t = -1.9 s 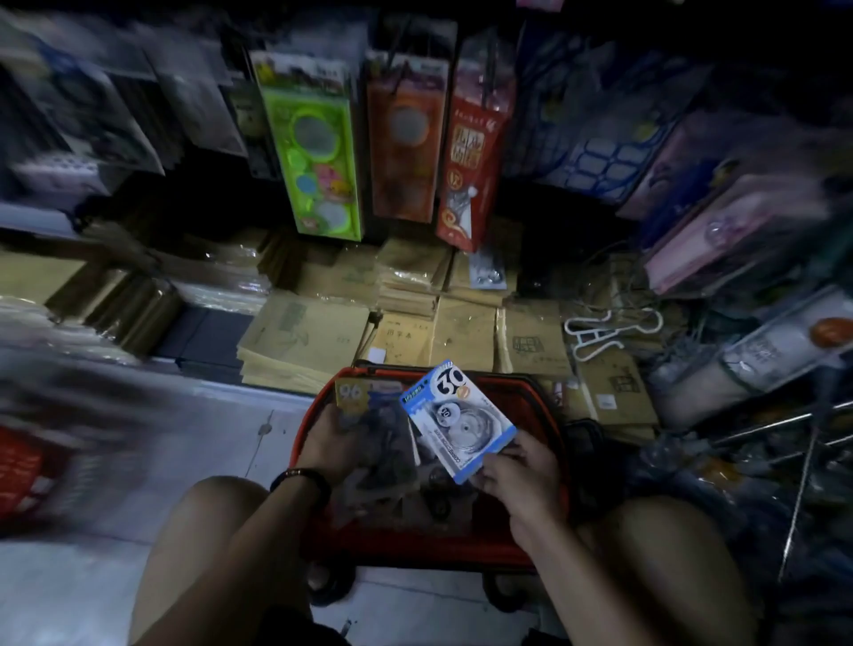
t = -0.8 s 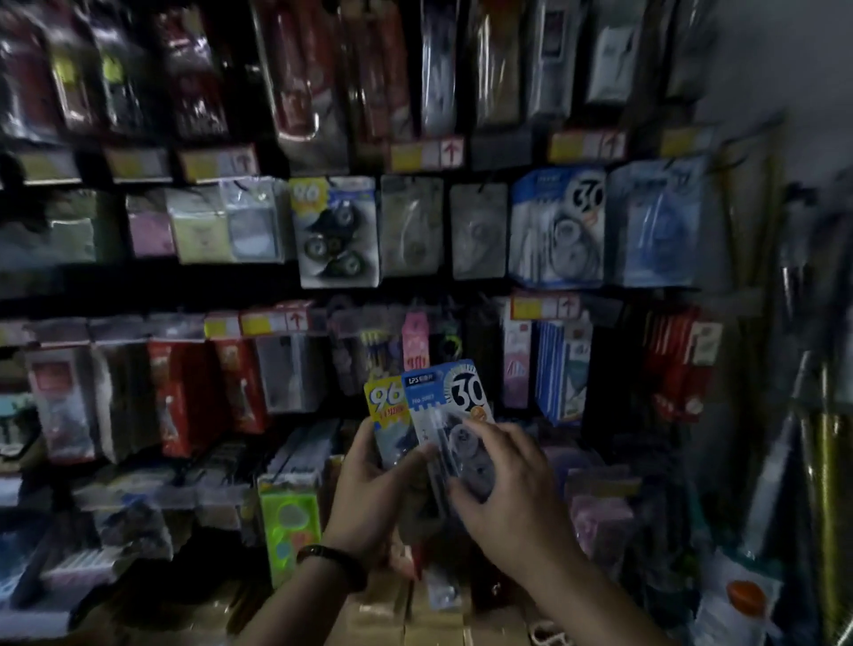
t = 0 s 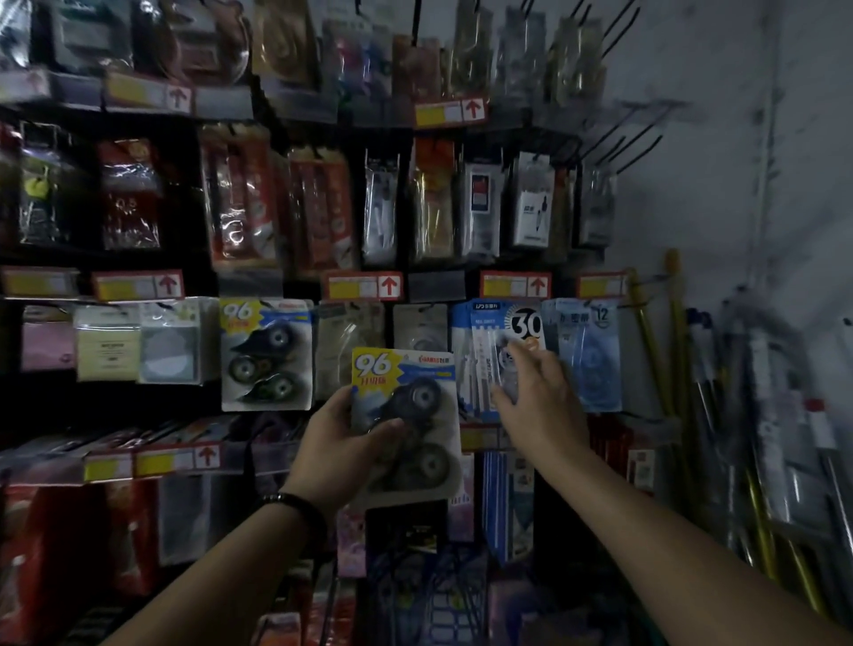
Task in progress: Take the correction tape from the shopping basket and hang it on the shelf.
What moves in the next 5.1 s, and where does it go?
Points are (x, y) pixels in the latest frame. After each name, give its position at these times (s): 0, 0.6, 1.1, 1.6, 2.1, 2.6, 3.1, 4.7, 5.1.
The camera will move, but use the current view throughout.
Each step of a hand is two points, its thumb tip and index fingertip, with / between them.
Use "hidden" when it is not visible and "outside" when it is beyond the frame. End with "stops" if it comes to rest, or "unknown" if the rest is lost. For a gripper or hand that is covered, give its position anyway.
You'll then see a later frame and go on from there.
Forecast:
yellow 96 correction tape multipack: (405, 424) (387, 428) (325, 423) (296, 374) (300, 357) (293, 339) stops
left hand: (398, 424)/(390, 397) (371, 426)/(366, 398) (291, 420)/(288, 394) (210, 434)/(201, 403) (182, 451)/(186, 442) (186, 545)/(190, 534) outside unknown
right hand: (494, 385)/(510, 336) (482, 388)/(504, 354) (308, 485)/(303, 376) (260, 441)/(261, 348) (252, 407)/(252, 326) (232, 445)/(243, 408) outside outside unknown

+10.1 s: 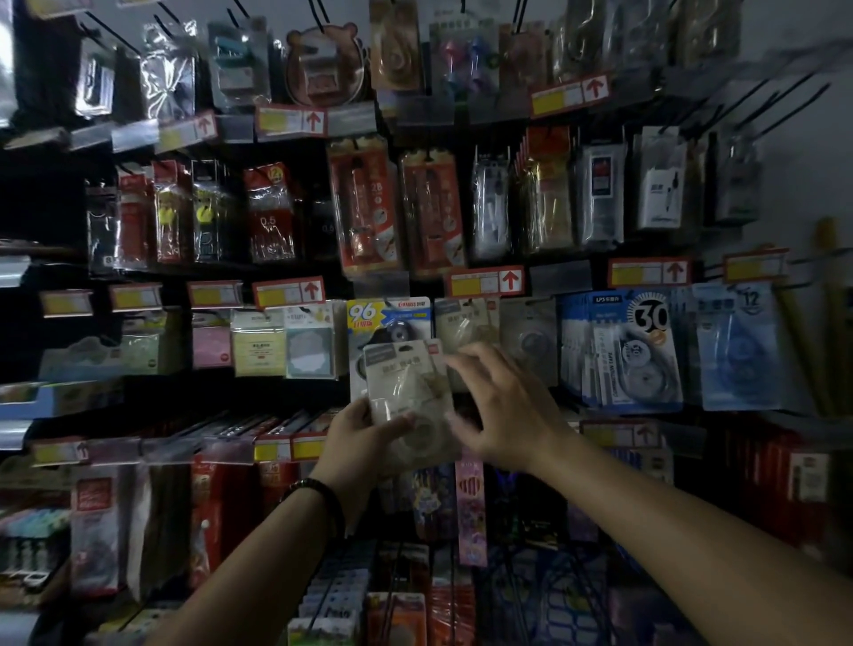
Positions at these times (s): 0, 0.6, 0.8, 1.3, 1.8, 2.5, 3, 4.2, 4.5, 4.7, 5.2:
beige correction tape pack: (409, 404) (470, 360) (470, 351) (469, 349) (472, 343) stops
left hand: (414, 420)/(407, 403) (428, 425)/(418, 409) (427, 436)/(426, 427) (424, 466)/(424, 462) (400, 606)/(404, 610) outside outside outside outside outside outside
right hand: (443, 412)/(447, 353) (470, 415)/(471, 347) (476, 407)/(476, 340) (473, 395)/(472, 331) (474, 455)/(469, 421) outside outside outside outside outside outside

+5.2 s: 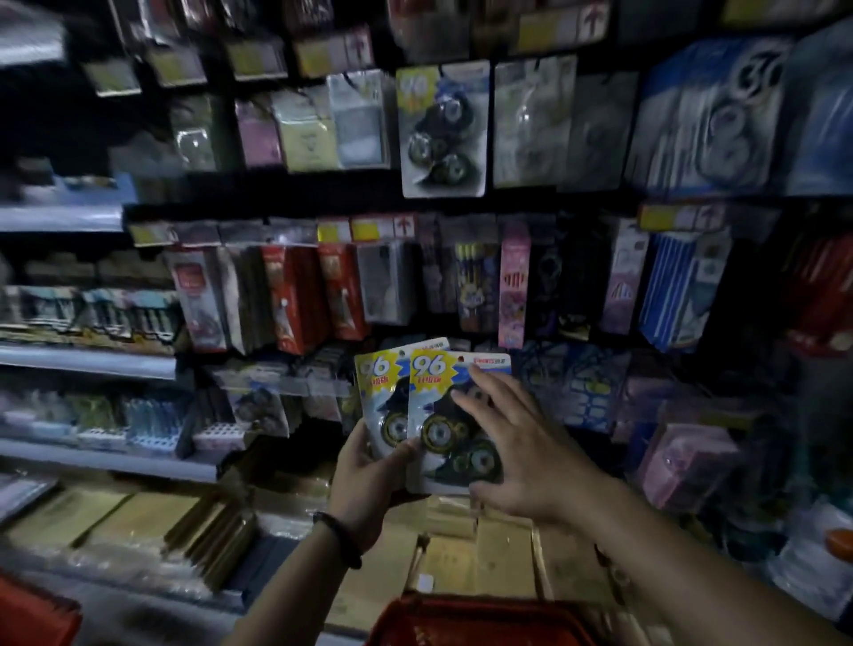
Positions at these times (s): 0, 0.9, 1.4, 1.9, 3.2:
yellow 96 correction tape multipack: (458, 422) (438, 154) (436, 124) (435, 97) hidden
yellow 96 correction tape multipack: (392, 410) (319, 174) (347, 165) (373, 162) (441, 129)
left hand: (415, 446)/(406, 420) (307, 204)/(302, 196) (331, 189)/(325, 180) (360, 178)/(349, 172) (400, 232)/(394, 218)
right hand: (466, 488)/(457, 387) (439, 213)/(431, 119) (433, 181)/(429, 88) (425, 166)/(431, 94) (453, 183)/(442, 94)

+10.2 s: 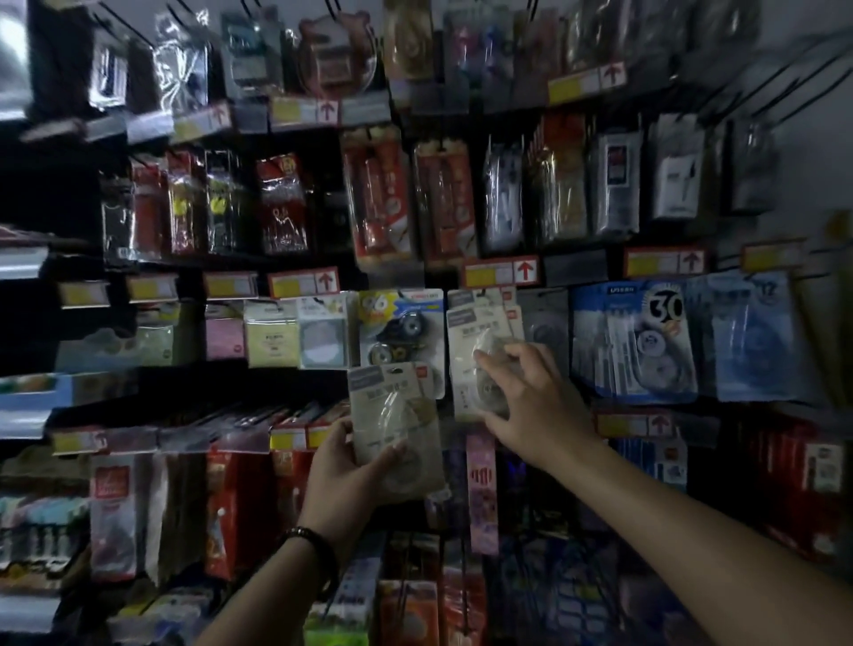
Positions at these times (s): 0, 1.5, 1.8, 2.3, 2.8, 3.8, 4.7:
beige correction tape pack: (482, 360) (492, 310) hidden hidden hidden hidden hidden
beige correction tape pack: (396, 430) (464, 368) (487, 339) (481, 339) (481, 336) hidden hidden
left hand: (403, 449)/(385, 423) (456, 377)/(436, 353) (460, 415)/(441, 383) (454, 438)/(444, 410) (444, 505)/(445, 484) outside outside
right hand: (481, 415)/(481, 351) (471, 411)/(471, 339) (486, 387)/(490, 319) (482, 381)/(484, 316) (486, 389)/(485, 339) outside outside

